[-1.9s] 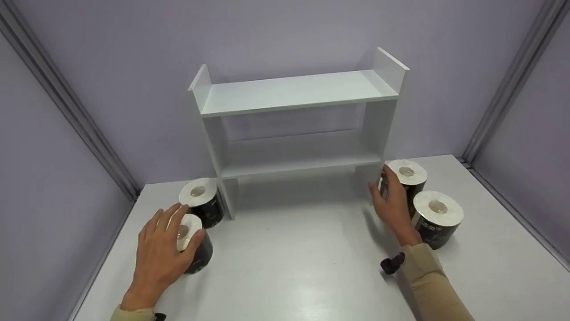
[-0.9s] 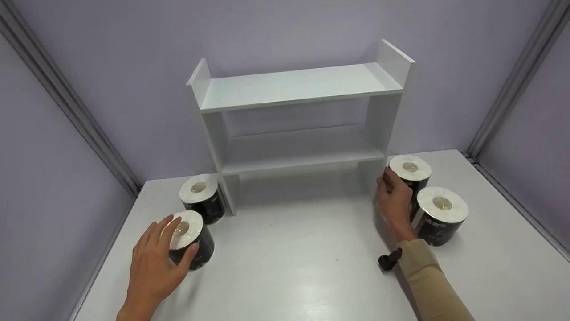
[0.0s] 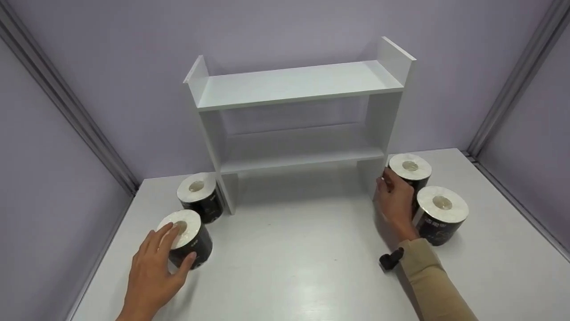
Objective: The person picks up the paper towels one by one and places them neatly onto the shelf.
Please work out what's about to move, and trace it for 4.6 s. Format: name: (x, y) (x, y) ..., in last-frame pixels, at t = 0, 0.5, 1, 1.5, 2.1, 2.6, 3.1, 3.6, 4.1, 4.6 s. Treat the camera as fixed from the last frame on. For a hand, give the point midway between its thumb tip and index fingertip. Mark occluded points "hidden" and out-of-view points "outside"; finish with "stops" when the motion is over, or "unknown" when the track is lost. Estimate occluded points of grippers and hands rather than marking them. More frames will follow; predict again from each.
paper roll in black wrapper: (186, 239) (186, 239) (186, 237) (186, 238) (186, 238) (186, 238) (188, 237) (194, 237) (200, 237) (203, 236)
left hand: (191, 237) (193, 236) (196, 234) (195, 236) (192, 239) (194, 239) (196, 238) (203, 239) (208, 239) (212, 238)

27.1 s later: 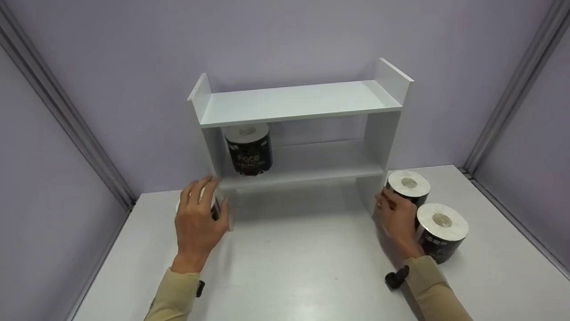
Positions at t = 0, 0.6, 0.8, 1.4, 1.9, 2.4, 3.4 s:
left hand: (224, 187) (212, 195) (210, 198) (207, 204) stops

